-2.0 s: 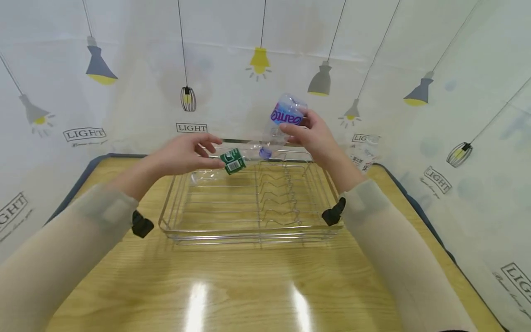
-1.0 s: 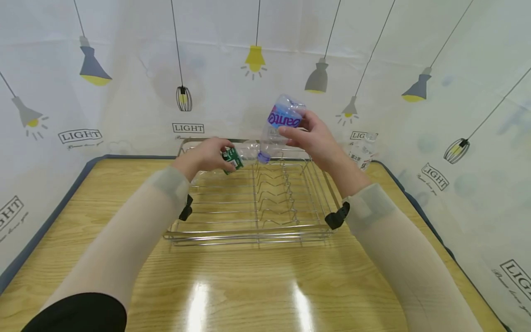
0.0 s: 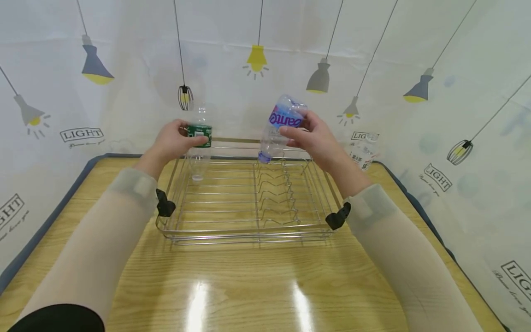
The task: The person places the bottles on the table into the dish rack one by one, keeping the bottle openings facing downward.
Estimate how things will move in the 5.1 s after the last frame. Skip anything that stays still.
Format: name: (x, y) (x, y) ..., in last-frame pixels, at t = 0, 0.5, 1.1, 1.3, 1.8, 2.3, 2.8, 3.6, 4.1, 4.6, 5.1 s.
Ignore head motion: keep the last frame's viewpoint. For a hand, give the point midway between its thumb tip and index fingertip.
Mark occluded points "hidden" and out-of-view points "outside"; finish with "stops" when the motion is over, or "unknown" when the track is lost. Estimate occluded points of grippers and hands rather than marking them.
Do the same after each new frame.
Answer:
small bottle with blue-purple label: (280, 126) (281, 127) (281, 128) (280, 127) (281, 128) (281, 128) (281, 129) (279, 127) (272, 126) (266, 126) (237, 117)
left hand: (205, 135) (198, 134) (196, 136) (195, 136) (189, 124) (209, 138) (206, 141) (206, 139) (177, 177) (170, 205) (172, 207)
right hand: (284, 123) (285, 123) (284, 124) (283, 124) (284, 124) (285, 125) (285, 125) (283, 123) (276, 121) (269, 120) (242, 111)

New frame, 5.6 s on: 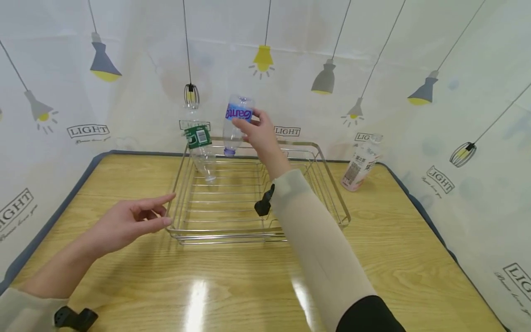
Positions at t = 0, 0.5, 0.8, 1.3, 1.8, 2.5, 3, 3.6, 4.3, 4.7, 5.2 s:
small bottle with blue-purple label: (237, 123) (228, 145) (224, 151) stops
right hand: (243, 116) (233, 136) (230, 144) (229, 147) (229, 147) (232, 144) (251, 113) (306, 106) (366, 150) (378, 156) (368, 158)

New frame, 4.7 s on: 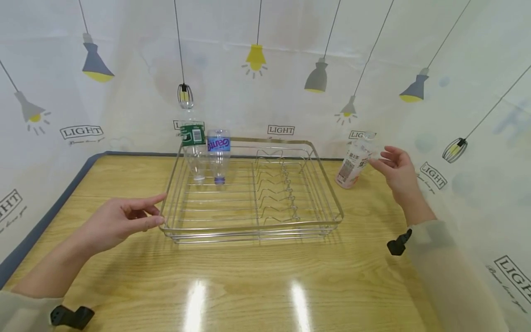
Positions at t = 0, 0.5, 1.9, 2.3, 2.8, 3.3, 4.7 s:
pink and white peach tea bottle: (355, 161) (355, 161) (355, 148) (354, 140) (326, 143) (299, 152) (246, 171)
left hand: (171, 205) (171, 205) (170, 204) (170, 205) (170, 205) (169, 194) (229, 164)
right hand: (372, 153) (362, 155) (358, 144) (356, 136) (329, 140) (301, 147) (271, 170)

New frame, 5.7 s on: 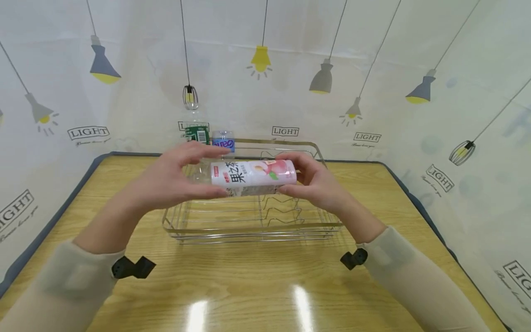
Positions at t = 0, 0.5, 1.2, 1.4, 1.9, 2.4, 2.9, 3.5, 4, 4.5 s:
pink and white peach tea bottle: (245, 174) (241, 178) (241, 157) (245, 156) (250, 157) (258, 145) (259, 117) (250, 111) (247, 122) (248, 142)
left hand: (231, 172) (241, 181) (237, 157) (241, 157) (247, 157) (209, 166) (178, 204) stops
right hand: (278, 175) (274, 173) (277, 157) (267, 156) (258, 151) (266, 141) (266, 115) (256, 109) (253, 118) (253, 135)

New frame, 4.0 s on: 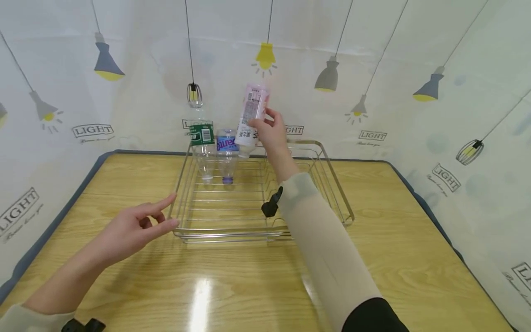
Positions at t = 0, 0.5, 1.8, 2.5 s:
pink and white peach tea bottle: (251, 120) (252, 140) (250, 147) (250, 146)
right hand: (258, 117) (258, 134) (257, 141) (268, 130)

